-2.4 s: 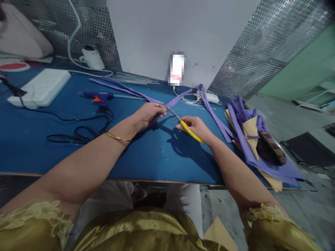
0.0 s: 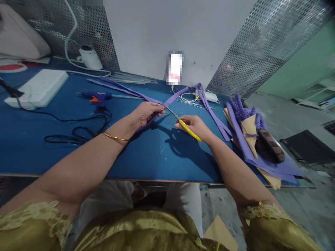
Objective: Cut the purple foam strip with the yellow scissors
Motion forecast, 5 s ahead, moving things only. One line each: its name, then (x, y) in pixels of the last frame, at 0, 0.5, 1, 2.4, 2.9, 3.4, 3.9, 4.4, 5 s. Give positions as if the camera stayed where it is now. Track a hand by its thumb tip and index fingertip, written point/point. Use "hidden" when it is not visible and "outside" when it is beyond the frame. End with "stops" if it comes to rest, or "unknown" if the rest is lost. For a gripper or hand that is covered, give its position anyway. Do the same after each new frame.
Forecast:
right hand: (174, 126)/(179, 128) (173, 127)/(180, 128) (175, 126)/(180, 128) (175, 126)/(180, 127) (176, 124)/(180, 124) (177, 122)/(182, 122) stops

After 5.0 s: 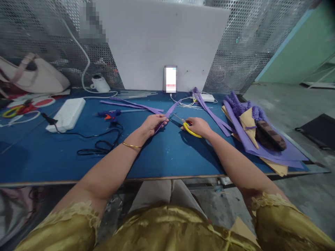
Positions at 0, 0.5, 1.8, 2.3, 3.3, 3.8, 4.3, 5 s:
right hand: (180, 127)/(186, 125) (181, 129)/(183, 128) (177, 131)/(183, 131) (176, 131)/(183, 131) (176, 131)/(183, 132) (177, 132)/(182, 132) (177, 132)/(180, 128) (177, 132)/(182, 131)

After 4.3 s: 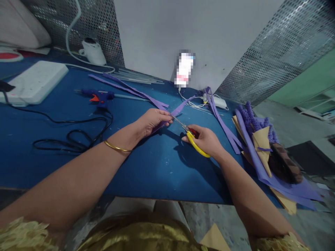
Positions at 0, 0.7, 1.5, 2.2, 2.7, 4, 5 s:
right hand: (182, 138)/(185, 133) (183, 139)/(187, 137) stops

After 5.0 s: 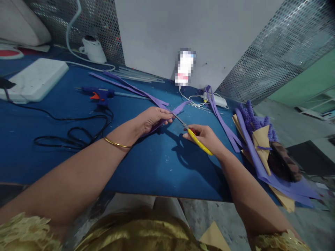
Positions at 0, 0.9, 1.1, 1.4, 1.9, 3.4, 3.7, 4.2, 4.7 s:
yellow-handled scissors: (191, 132) (189, 132) (189, 133) (189, 133) (189, 132) (190, 132) (192, 134) (206, 130) (203, 130)
purple foam strip: (171, 115) (170, 114) (170, 114) (170, 114) (170, 114) (167, 122) (162, 113) (159, 109) (155, 109)
left hand: (174, 116)/(173, 118) (173, 117)/(172, 117) (173, 117)/(172, 117) (173, 117)/(173, 118) (172, 117)/(173, 117) (167, 126)/(167, 121) (166, 118)/(165, 120) (166, 110)/(164, 113) (162, 110)/(161, 111)
right hand: (182, 136)/(187, 137) (182, 137)/(186, 133) (182, 136)/(186, 134) (181, 136)/(188, 137) (182, 136)/(188, 136) (184, 136)/(190, 134) (187, 140)/(190, 133) (203, 130)/(207, 127) (200, 133)/(205, 127)

